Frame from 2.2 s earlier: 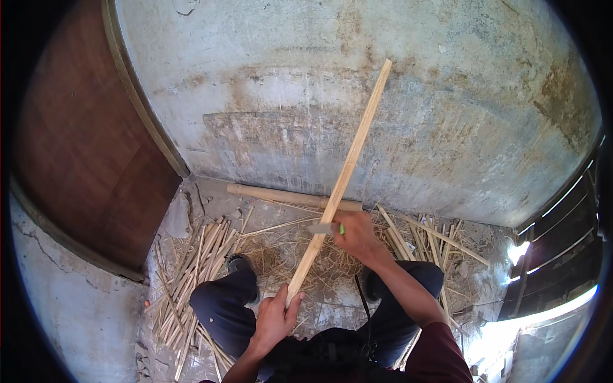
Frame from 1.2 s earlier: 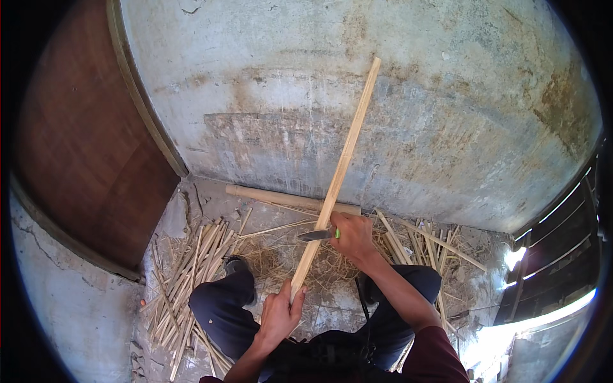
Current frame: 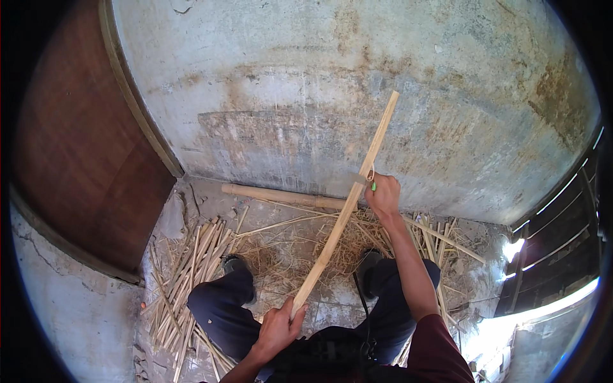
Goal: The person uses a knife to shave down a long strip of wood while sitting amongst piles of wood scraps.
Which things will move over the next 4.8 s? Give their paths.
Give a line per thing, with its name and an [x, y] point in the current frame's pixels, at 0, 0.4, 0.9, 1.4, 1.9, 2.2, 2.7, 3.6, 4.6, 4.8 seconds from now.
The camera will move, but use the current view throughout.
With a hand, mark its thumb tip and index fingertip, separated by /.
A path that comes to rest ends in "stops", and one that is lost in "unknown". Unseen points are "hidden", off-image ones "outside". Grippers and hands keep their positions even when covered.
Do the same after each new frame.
long bamboo strip: [348, 211] [344, 215] [347, 244] [305, 218] [314, 222] [300, 219] [283, 213] [304, 250] [217, 173] [260, 149]
knife with green handle: [369, 183] [373, 175] [409, 174] [378, 165] [360, 170] [390, 160] [407, 171] [323, 226] [337, 212] [331, 199]
left hand: [305, 309]/[296, 307] [300, 315]/[291, 313] [292, 333]/[282, 329] [270, 315]/[263, 319] [276, 314]/[268, 315] [269, 312]/[262, 314] [256, 308]/[249, 313] [267, 297]/[254, 295] [286, 274]/[272, 261] [297, 253]/[283, 234]
right hand: [369, 183]/[368, 181] [377, 177]/[374, 174] [403, 176]/[403, 177] [367, 172]/[359, 175] [342, 180]/[342, 181] [368, 166]/[367, 169] [394, 168]/[392, 166] [332, 221]/[317, 213] [319, 216]/[317, 213] [316, 214]/[313, 211]

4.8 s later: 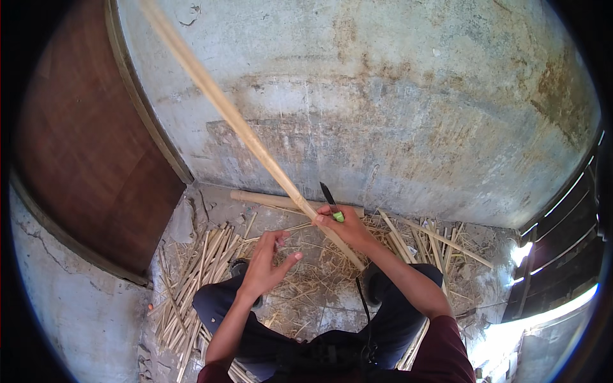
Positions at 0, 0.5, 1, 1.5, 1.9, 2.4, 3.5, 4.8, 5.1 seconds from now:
long bamboo strip: [263, 156] [275, 160] [296, 159] [367, 154] [361, 152] [361, 152] [384, 150] [356, 150] [354, 151]
knife with green handle: [332, 204] [324, 217] [339, 217] [334, 221] [340, 213] [345, 204] [352, 203] [338, 202] [335, 204]
left hand: [299, 256]/[285, 238] [315, 248]/[313, 230] [306, 247]/[309, 246] [310, 249]/[308, 253] [317, 248]/[312, 256] [318, 242]/[315, 248] [327, 249]/[320, 255] [311, 251]/[304, 257] [313, 252]/[305, 256]
right hand: [317, 219]/[315, 215] [310, 227]/[309, 223] [341, 215]/[329, 207] [342, 214]/[339, 209] [349, 207]/[349, 204] [352, 201]/[353, 197] [360, 195]/[363, 192] [346, 197]/[348, 194] [337, 201]/[338, 199]

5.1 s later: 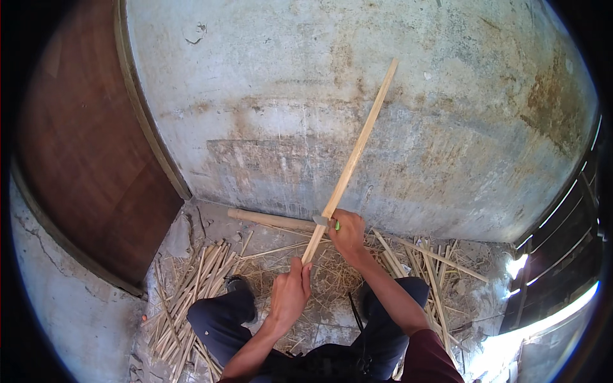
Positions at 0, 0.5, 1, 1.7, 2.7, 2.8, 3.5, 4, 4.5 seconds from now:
long bamboo strip: [348, 172] [352, 173] [356, 174] [337, 169] [341, 170] [337, 173] [336, 187] [341, 224] [318, 195]
knife with green handle: [329, 223] [333, 223] [340, 225] [325, 226] [326, 224] [323, 227] [325, 237] [370, 185] [320, 245]
left hand: [308, 267]/[301, 271] [307, 269]/[300, 274] [304, 275]/[298, 279] [300, 272]/[291, 276] [305, 273]/[298, 277] [302, 275]/[294, 278] [300, 282]/[295, 286] [300, 300]/[300, 310] [285, 287]/[282, 297]
right hand: [332, 220]/[333, 218] [344, 211]/[344, 210] [348, 210]/[350, 211] [323, 229]/[323, 228] [333, 222]/[334, 220] [331, 226]/[332, 225] [334, 225]/[333, 221] [370, 194]/[366, 191] [327, 238]/[328, 237]

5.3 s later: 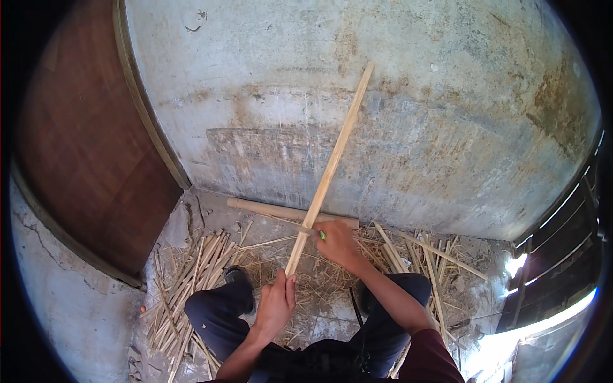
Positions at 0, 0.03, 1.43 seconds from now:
long bamboo strip: [328, 177] [329, 177] [309, 186]
knife with green handle: [315, 233] [316, 232] [297, 249]
left hand: [293, 280]/[287, 284] [293, 279]/[287, 284] [279, 284]/[279, 294]
right hand: [318, 232]/[317, 229] [315, 234]/[314, 231] [307, 258]/[307, 251]

